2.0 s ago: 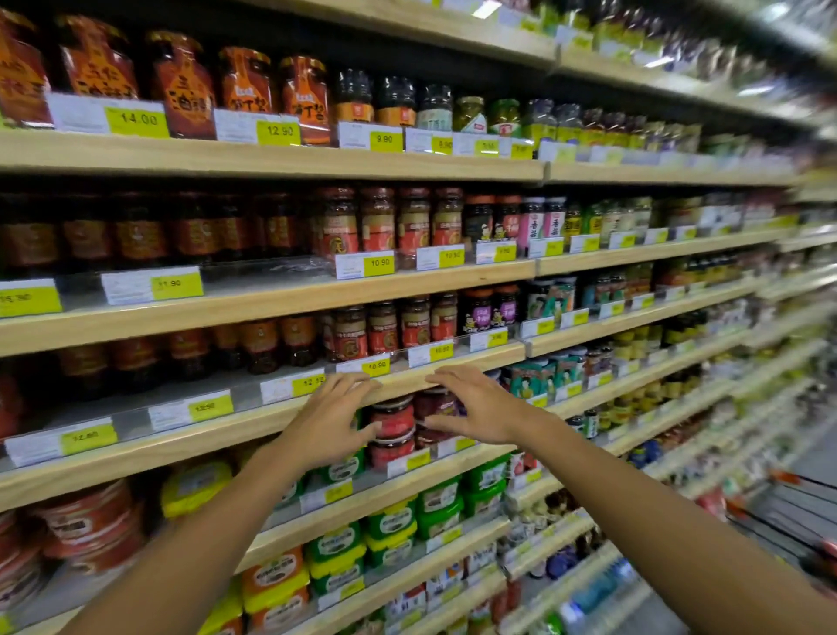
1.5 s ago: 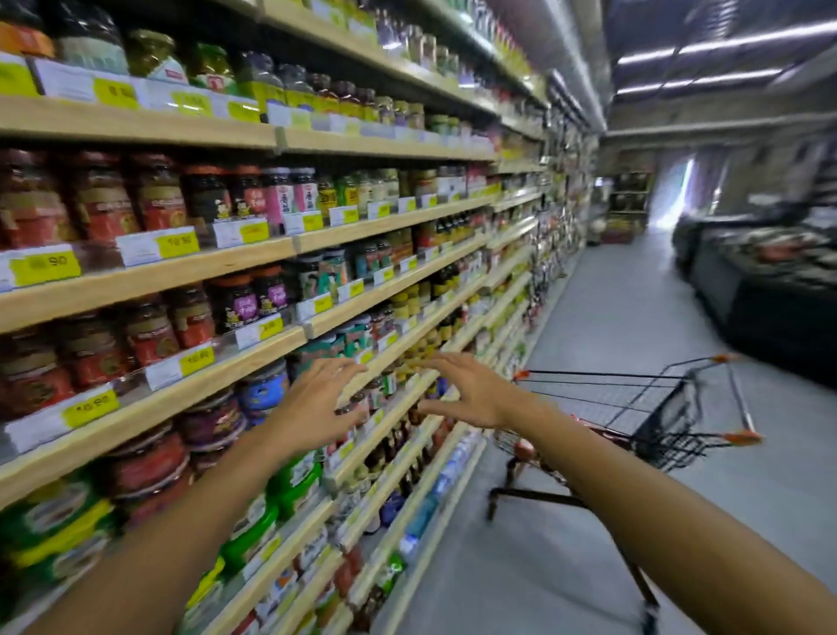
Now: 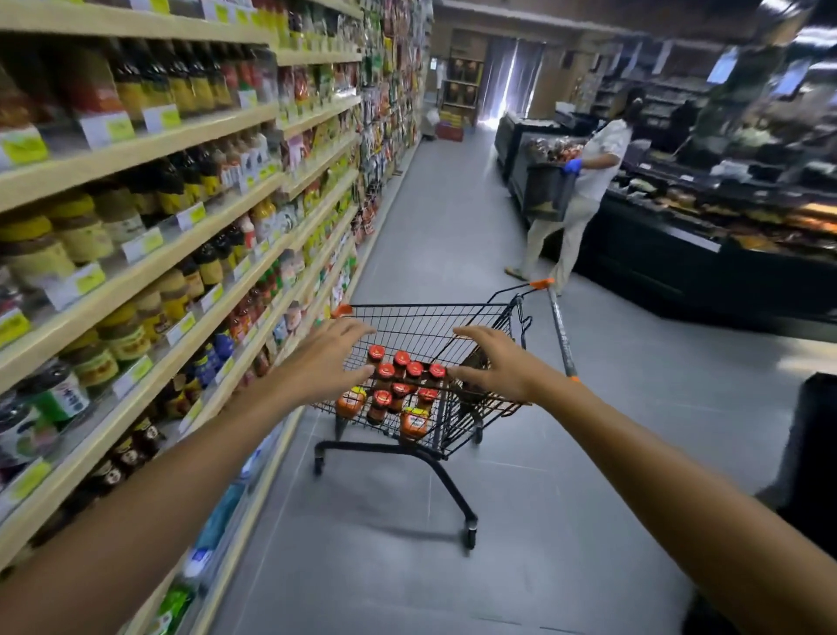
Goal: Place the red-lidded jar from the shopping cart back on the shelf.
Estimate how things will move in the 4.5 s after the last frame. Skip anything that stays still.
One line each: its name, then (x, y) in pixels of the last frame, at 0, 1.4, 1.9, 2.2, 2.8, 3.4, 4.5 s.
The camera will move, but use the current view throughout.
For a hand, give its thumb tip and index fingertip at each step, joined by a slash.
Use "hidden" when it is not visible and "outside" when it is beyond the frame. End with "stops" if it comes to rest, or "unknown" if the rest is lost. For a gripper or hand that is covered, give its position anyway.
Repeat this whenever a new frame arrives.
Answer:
red-lidded dark sauce jar: (426, 398) (426, 398) (426, 398) (426, 398) (425, 397) (434, 392) (468, 250)
red-lidded dark sauce jar: (400, 394) (400, 394) (400, 394) (400, 394) (400, 394) (402, 395) (421, 241)
left hand: (375, 364)/(376, 324) (415, 326)/(417, 314) (407, 356)/(410, 348) (405, 373)/(409, 363) (401, 389)/(408, 374) (394, 400)/(410, 387) (428, 250)/(414, 228)
right hand: (447, 369)/(455, 329) (443, 334)/(449, 324) (430, 370)/(439, 363) (427, 389)/(435, 379) (418, 402)/(426, 389) (427, 396)/(437, 382) (458, 250)/(476, 235)

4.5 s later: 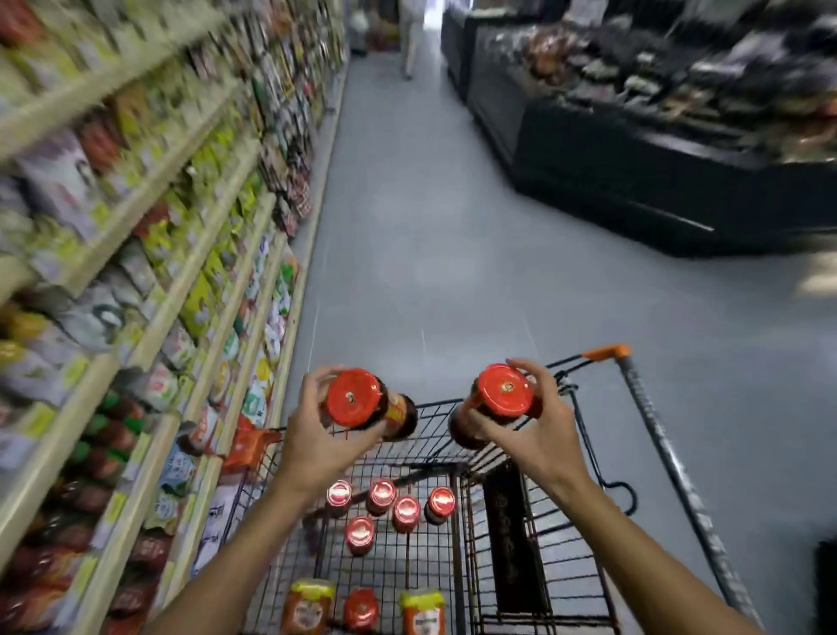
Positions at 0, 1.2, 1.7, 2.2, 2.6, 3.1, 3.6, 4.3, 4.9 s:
red-lidded dark sauce jar: (490, 406) outside hidden hidden hidden hidden hidden hidden hidden

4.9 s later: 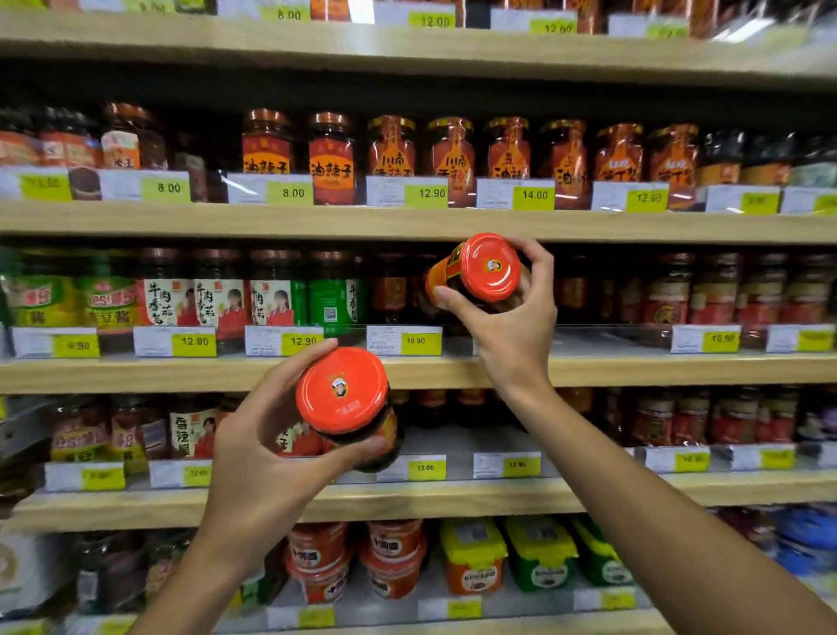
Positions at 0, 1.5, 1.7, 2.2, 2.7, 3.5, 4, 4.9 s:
red-lidded dark sauce jar: (471, 278) (440, 295) (440, 295) (440, 295) (440, 295) (440, 295) (440, 295) hidden
red-lidded dark sauce jar: (352, 408) (338, 357) (350, 301) (375, 280) (380, 288) (394, 292) (394, 292) hidden
left hand: (380, 461)/(338, 348) (368, 392)/(316, 299) (381, 332)/(317, 253) (413, 298)/(356, 241) (411, 288)/(358, 251) (423, 330)/(398, 278) (626, 530)/(623, 450) outside
right hand: (438, 292)/(504, 240) (455, 361)/(495, 282) (483, 393)/(515, 308) (490, 388)/(516, 310) (497, 384)/(519, 301) (509, 386)/(518, 311) (685, 530)/(679, 443) outside

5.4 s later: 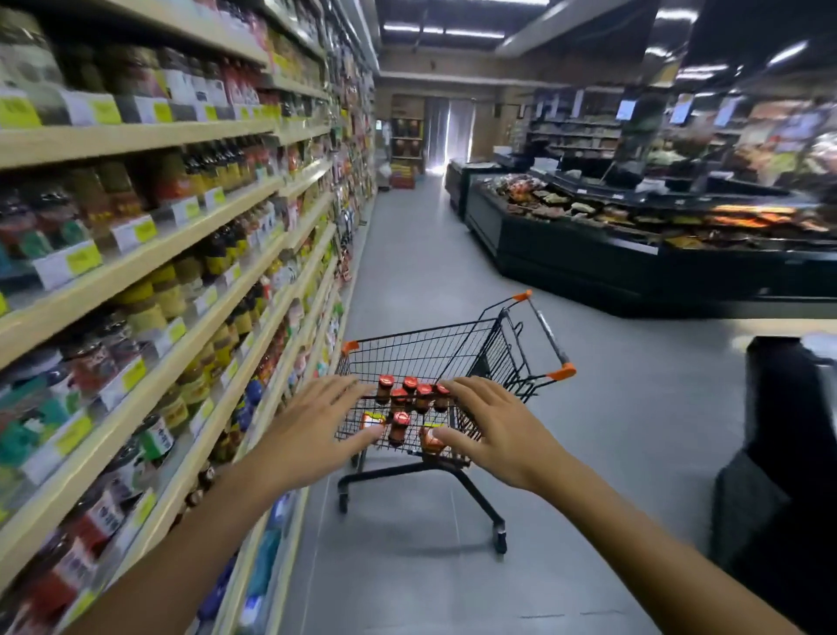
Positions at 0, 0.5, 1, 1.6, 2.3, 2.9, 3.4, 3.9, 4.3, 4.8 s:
red-lidded dark sauce jar: (422, 397) (422, 397) (422, 397) (422, 397) (422, 397) (423, 395) (431, 400) (433, 375) (439, 301) (455, 242)
red-lidded dark sauce jar: (399, 402) (399, 402) (399, 402) (399, 402) (399, 402) (399, 402) (399, 402) (405, 369) (403, 285) (415, 233)
left hand: (383, 424)/(375, 377) (391, 360)/(391, 339) (421, 321)/(415, 316) (408, 343)/(406, 333) (403, 396)/(396, 381) (399, 405)/(393, 386) (403, 410)/(399, 393) (411, 375)/(404, 361) (411, 294)/(400, 276) (421, 238)/(411, 217)
right hand: (437, 425)/(443, 375) (437, 361)/(449, 335) (458, 315)/(466, 303) (437, 332)/(443, 324) (426, 391)/(429, 375) (421, 399)/(423, 382) (429, 404)/(430, 386) (429, 378)/(431, 362) (431, 302)/(441, 288) (449, 244)/(461, 226)

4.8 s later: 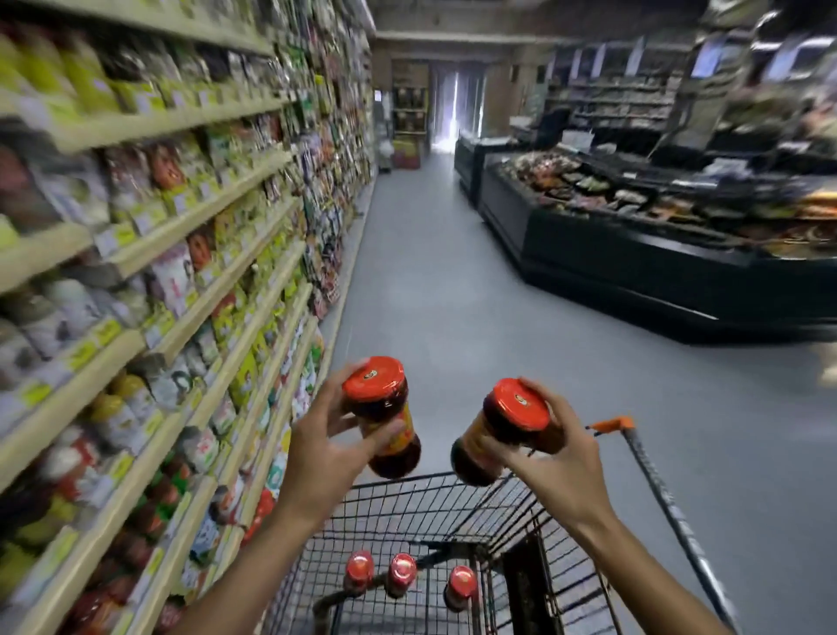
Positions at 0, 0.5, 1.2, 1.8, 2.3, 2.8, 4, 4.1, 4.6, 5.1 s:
red-lidded dark sauce jar: (500, 431) (399, 542) hidden hidden hidden hidden hidden hidden hidden hidden
red-lidded dark sauce jar: (383, 416) outside hidden hidden hidden hidden hidden hidden hidden hidden
left hand: (399, 432)/(369, 365) outside unknown
right hand: (484, 454)/(515, 384) (396, 611)/(391, 476) unknown

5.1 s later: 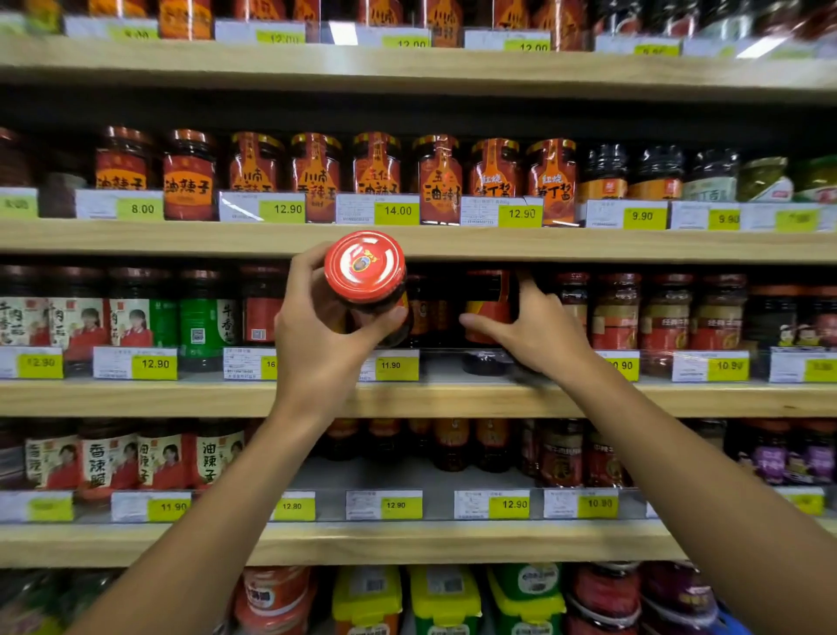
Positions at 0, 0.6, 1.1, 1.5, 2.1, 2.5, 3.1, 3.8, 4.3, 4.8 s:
red-lidded dark sauce jar: (371, 287) (390, 296) (402, 312) (408, 314) (408, 314) hidden hidden hidden hidden hidden
left hand: (404, 313)/(345, 249) (420, 319)/(366, 277) (426, 304)/(391, 290) (427, 310)/(393, 300) (496, 503)/(503, 451) outside/(820, 607) unknown
right hand: (462, 316)/(508, 294) (504, 394)/(557, 311) (508, 397)/(550, 318) (503, 401)/(533, 328) (583, 521)/(585, 452) outside unknown

